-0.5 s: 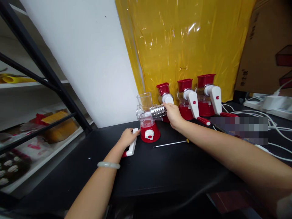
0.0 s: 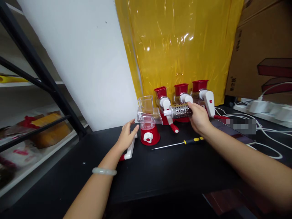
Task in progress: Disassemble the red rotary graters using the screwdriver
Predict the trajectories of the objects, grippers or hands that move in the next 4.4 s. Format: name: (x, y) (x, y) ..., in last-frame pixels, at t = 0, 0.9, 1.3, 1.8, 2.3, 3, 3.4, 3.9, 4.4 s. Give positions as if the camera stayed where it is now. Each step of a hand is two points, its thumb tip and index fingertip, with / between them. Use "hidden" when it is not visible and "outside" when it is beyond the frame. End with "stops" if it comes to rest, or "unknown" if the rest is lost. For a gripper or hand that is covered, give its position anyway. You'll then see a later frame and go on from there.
metal grater drum: (181, 111) (178, 117) (177, 116) (184, 116) (179, 121) (178, 124) (178, 125) (177, 123) hidden
left hand: (138, 127)/(135, 120) (151, 140)/(147, 123) (151, 140)/(147, 123) (151, 140)/(147, 123) (151, 140)/(147, 122) (151, 140)/(147, 123) (151, 140)/(147, 124) (150, 141)/(144, 127) (151, 142)/(146, 134)
right hand: (186, 102)/(184, 106) (182, 108)/(180, 114) (182, 109)/(180, 114) (187, 108)/(188, 113) (182, 113)/(182, 117) (182, 115)/(181, 119) (182, 118)/(181, 115) (181, 115)/(178, 114) (136, 103)/(144, 96)

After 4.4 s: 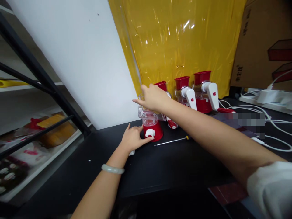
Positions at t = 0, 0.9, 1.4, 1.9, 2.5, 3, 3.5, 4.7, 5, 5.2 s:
white crank handle with red grip: (132, 153) (132, 153) (132, 153) (132, 153) (132, 153) (132, 153) (132, 153) (130, 147) (122, 150) (113, 158)
clear plastic grater housing: (147, 115) (148, 111) (152, 105) (153, 91) (150, 108) (151, 114) (151, 121) stops
red grater base with white knob: (152, 131) (153, 132) (153, 132) (146, 122) (111, 126) (113, 124) (111, 126) stops
left hand: (152, 138)/(147, 131) (151, 135)/(145, 124) (152, 140)/(140, 114) (147, 130)/(135, 110) (120, 124)/(102, 125) (122, 123)/(105, 124) (130, 119)/(121, 116) (138, 132)/(136, 129) (138, 132)/(137, 126) (140, 133)/(140, 129)
right hand: (134, 100)/(142, 92) (139, 101)/(143, 93) (146, 90)/(148, 79) (155, 74)/(159, 62) (143, 97)/(144, 84) (144, 106)/(141, 94) (144, 114)/(141, 103) (142, 112)/(147, 106) (147, 100)/(150, 95) (175, 120)/(179, 120)

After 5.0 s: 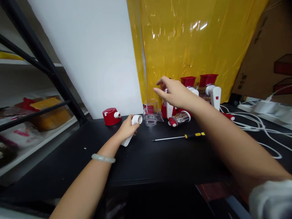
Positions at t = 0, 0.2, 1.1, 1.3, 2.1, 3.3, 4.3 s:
white crank handle with red grip: (128, 138) (117, 145) (94, 139) (117, 126) (137, 119) (139, 118) (137, 117)
black and yellow screwdriver: (181, 137) (181, 137) (164, 108) (165, 115) (164, 120) stops
left hand: (139, 125)/(138, 119) (140, 127)/(141, 123) (130, 115)/(127, 111) (132, 115)/(127, 107) (135, 115)/(128, 108) (135, 115)/(127, 108) (131, 119)/(129, 108)
right hand: (154, 93)/(157, 89) (179, 117)/(182, 118) (176, 110)/(177, 109) (175, 118)/(176, 115) (175, 122)/(175, 120) (174, 122)/(174, 119) (173, 124)/(174, 120)

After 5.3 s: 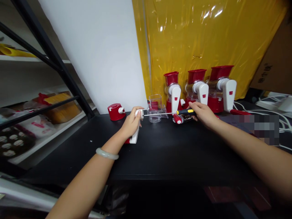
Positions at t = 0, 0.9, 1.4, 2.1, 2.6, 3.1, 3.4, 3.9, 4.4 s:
right hand: (187, 102)/(188, 110) (187, 104)/(190, 109) (188, 104)/(192, 107) (185, 104)/(189, 112) (187, 105)/(189, 112) (187, 104)/(190, 111) (186, 105)/(189, 110) (186, 106)/(188, 108) (187, 106)/(188, 102)

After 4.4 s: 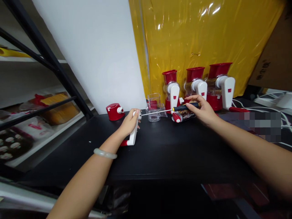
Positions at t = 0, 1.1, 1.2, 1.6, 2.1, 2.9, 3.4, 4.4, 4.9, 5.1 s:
white crank handle with red grip: (133, 135) (133, 135) (132, 135) (133, 135) (132, 134) (132, 134) (134, 133) (141, 134) stops
left hand: (139, 111)/(141, 112) (139, 111)/(141, 112) (139, 111)/(140, 112) (139, 110)/(140, 112) (138, 110)/(139, 112) (138, 111)/(139, 114) (140, 110)/(141, 108) (147, 106)/(146, 111) (146, 108)/(145, 111) (144, 108)/(144, 111)
right hand: (185, 104)/(186, 100) (185, 103)/(186, 108) (185, 104)/(185, 106) (185, 104)/(186, 103) (185, 105)/(185, 103) (183, 108)/(185, 102) (187, 101)/(187, 105) (189, 95)/(193, 102) (187, 97)/(190, 102) (187, 98)/(189, 100)

